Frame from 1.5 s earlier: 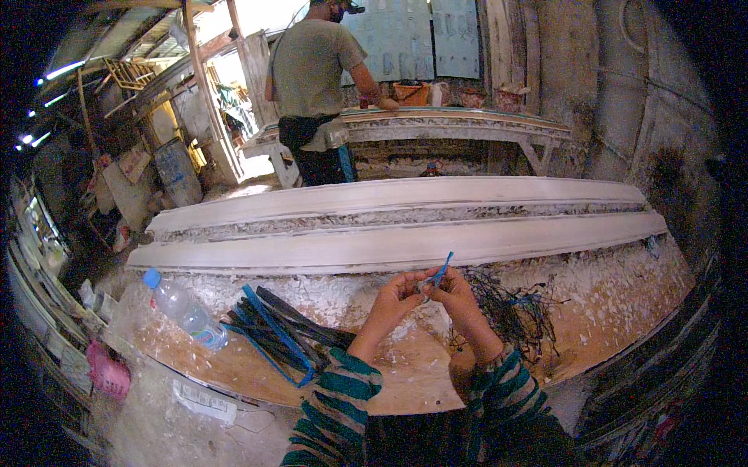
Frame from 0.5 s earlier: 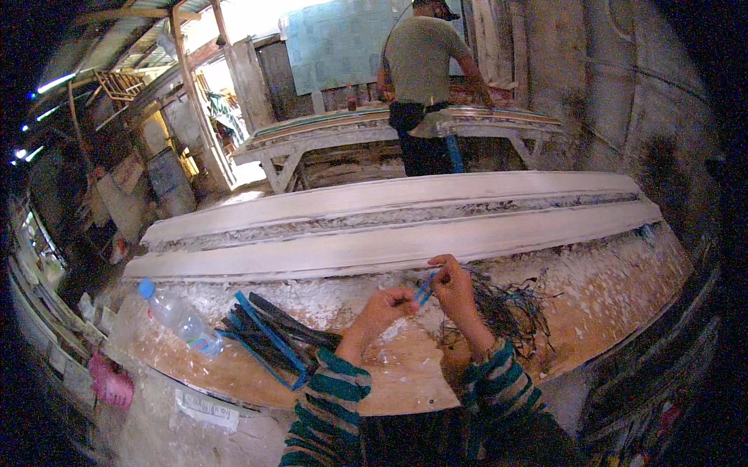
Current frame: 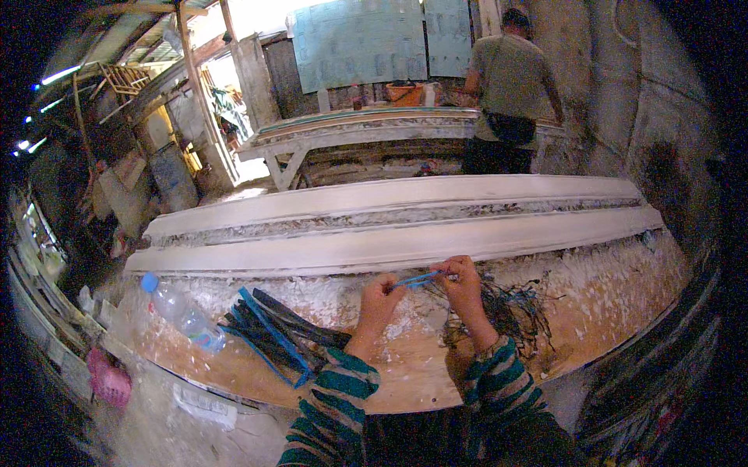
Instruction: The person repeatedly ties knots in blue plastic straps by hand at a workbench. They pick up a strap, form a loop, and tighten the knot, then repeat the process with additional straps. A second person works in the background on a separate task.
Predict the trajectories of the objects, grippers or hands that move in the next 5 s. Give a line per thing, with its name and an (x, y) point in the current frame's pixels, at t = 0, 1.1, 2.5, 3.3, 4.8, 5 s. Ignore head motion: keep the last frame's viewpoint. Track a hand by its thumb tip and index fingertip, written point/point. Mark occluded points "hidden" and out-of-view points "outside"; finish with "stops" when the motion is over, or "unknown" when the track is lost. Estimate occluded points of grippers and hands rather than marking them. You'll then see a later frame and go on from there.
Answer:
short blue plastic strip: (420, 279) (404, 277) (428, 280) (416, 280) (409, 284) (430, 289)
left hand: (405, 287)/(399, 292) (388, 277)/(385, 274) (417, 293)/(411, 295) (408, 289)/(402, 290) (400, 289)/(399, 286) (423, 304)/(420, 304)
right hand: (437, 275)/(438, 269) (425, 283)/(426, 282) (442, 271)/(444, 264) (423, 292)/(428, 290) (423, 291)/(428, 288) (442, 275)/(447, 274)

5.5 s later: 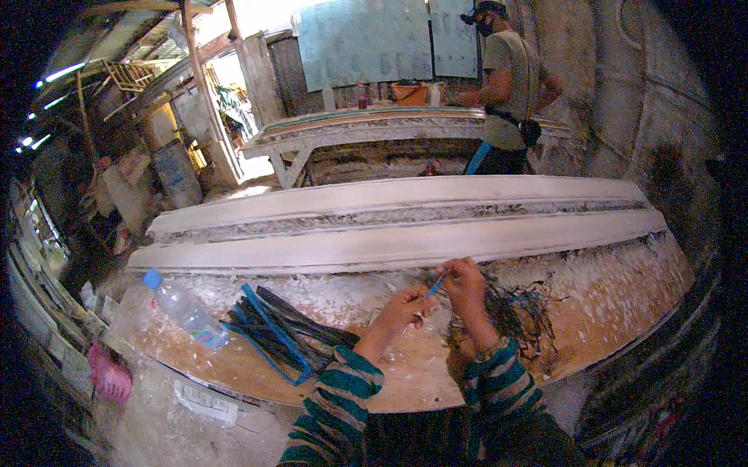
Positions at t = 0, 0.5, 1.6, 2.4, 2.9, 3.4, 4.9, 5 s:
short blue plastic strip: (436, 286) (408, 283) (440, 291) (401, 284) (405, 300) (429, 281) (394, 286) (391, 286)
left hand: (435, 300)/(429, 305) (394, 279)/(392, 276) (437, 308)/(429, 309) (385, 276)/(380, 278) (393, 282)/(397, 280) (422, 299)/(412, 299) (376, 265)/(373, 279) (374, 265)/(372, 278)
right hand: (448, 273)/(446, 267) (426, 296)/(429, 294) (446, 275)/(447, 271) (416, 298)/(420, 292) (415, 313)/(414, 312) (435, 281)/(445, 280) (412, 298)/(419, 303) (408, 303)/(415, 307)

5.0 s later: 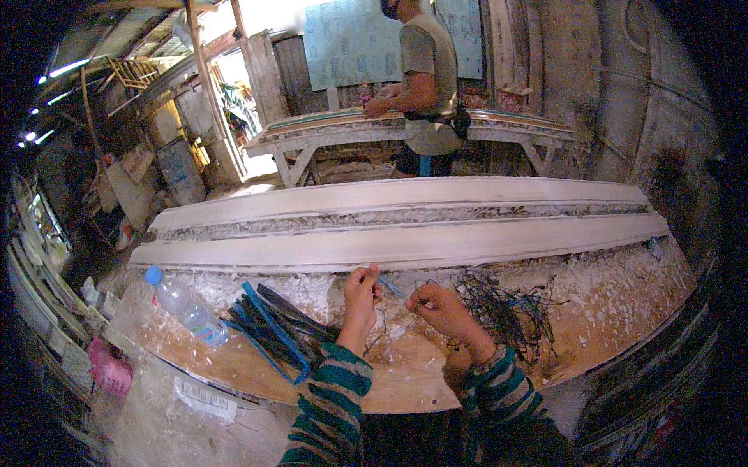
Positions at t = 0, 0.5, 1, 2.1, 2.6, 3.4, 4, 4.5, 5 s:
short blue plastic strip: (392, 287) (385, 286) (400, 281) (439, 255) hidden hidden hidden hidden hidden
long blue plastic strap: (277, 328) (277, 328) (277, 328) (277, 328) (277, 328) (277, 328) (287, 331) (403, 354) (407, 284)
left hand: (375, 265)/(373, 279) (363, 262)/(368, 273) (372, 263)/(381, 264) (354, 259)/(364, 255) (375, 266)/(386, 265) (373, 355)/(374, 335) (318, 370)/(310, 367) (392, 390)/(385, 382) (409, 280)/(384, 255)
right hand: (408, 304)/(416, 308) (406, 305)/(407, 314) (416, 293)/(415, 302) (430, 282)/(422, 280) (527, 253)/(519, 224) (424, 285)/(426, 288) (419, 297)/(422, 297) (400, 322)/(394, 297) (406, 313)/(406, 295)

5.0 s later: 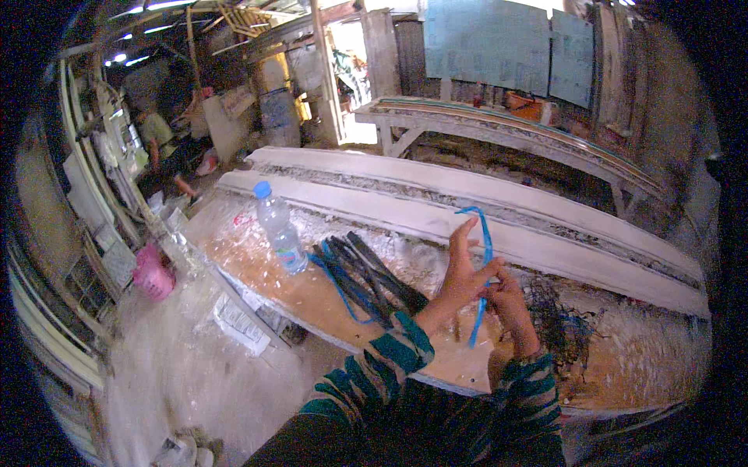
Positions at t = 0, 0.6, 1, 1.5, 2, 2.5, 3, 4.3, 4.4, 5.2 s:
long blue plastic strap: (487, 266) (481, 269) (484, 271) (488, 279) (484, 281) (481, 282) (482, 282) (485, 283) (485, 283) (489, 278)
left hand: (494, 259)/(478, 232) (484, 273)/(481, 274) (484, 279)/(479, 271) (487, 277)/(486, 279) (483, 282)/(476, 281) (483, 276)/(483, 274) (485, 276)/(481, 276) (480, 275)/(484, 266) stops
right hand: (478, 292)/(482, 277) (477, 289)/(480, 283) (488, 280)/(486, 279) (490, 282)/(496, 286) (486, 282)/(493, 287) (486, 285)/(489, 285) (487, 284)/(491, 286) (489, 284)/(492, 282) (490, 283)/(493, 282) (494, 279)/(497, 278)

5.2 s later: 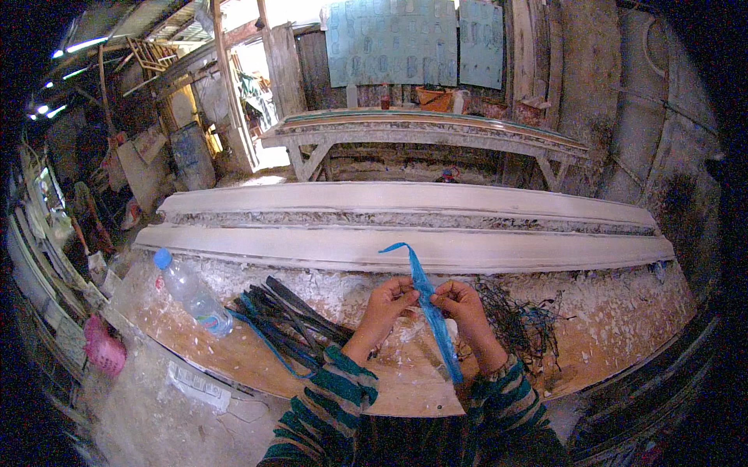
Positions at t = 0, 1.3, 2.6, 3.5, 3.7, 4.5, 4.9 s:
long blue plastic strap: (428, 299) (478, 284) (428, 300) (431, 303) stops
thin blue plastic strip: hidden (310, 301) (387, 360) stops
left hand: (417, 294)/(417, 283) (306, 270)/(310, 247) (425, 302)/(425, 302) (429, 306)/(429, 306) stops
right hand: (433, 299)/(436, 296) (475, 277)/(479, 277) (432, 301)/(436, 302) (435, 307)/(439, 308) (436, 306)/(440, 308) (436, 303)/(439, 306) (441, 299)/(444, 300)

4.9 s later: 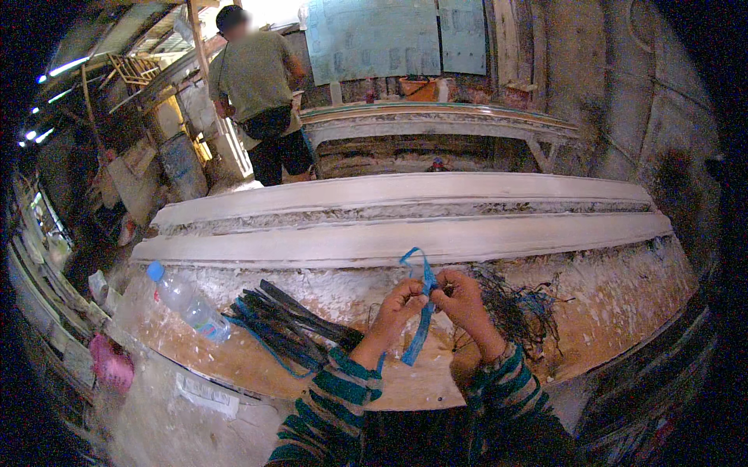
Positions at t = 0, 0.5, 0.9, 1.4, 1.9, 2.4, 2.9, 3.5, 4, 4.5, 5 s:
long blue plastic strap: (428, 294) (420, 290) (374, 271) (294, 272) (388, 276) (401, 279) (410, 261) (436, 259) (423, 227) (419, 240) (414, 241)
thin blue plastic strip: hidden hidden (426, 301) (441, 312) (433, 324) stops
left hand: (423, 298)/(426, 295) (418, 293)/(420, 292) (342, 268)/(352, 268) (282, 264)/(287, 260) (384, 281)/(384, 271) (386, 283)/(389, 277) (372, 271)/(378, 269) (385, 287)/(384, 281) (405, 286)/(405, 284) (413, 289)/(415, 287) (414, 289)/(417, 288)
right hand: (434, 290)/(437, 291) (423, 296)/(428, 298) (431, 301)/(438, 297) (450, 318)/(454, 313) (438, 280)/(446, 253) (436, 284)/(439, 291) (482, 254)/(465, 251) (500, 249)/(489, 239) (427, 290)/(425, 290) (423, 293)/(423, 288) (421, 293)/(423, 290)

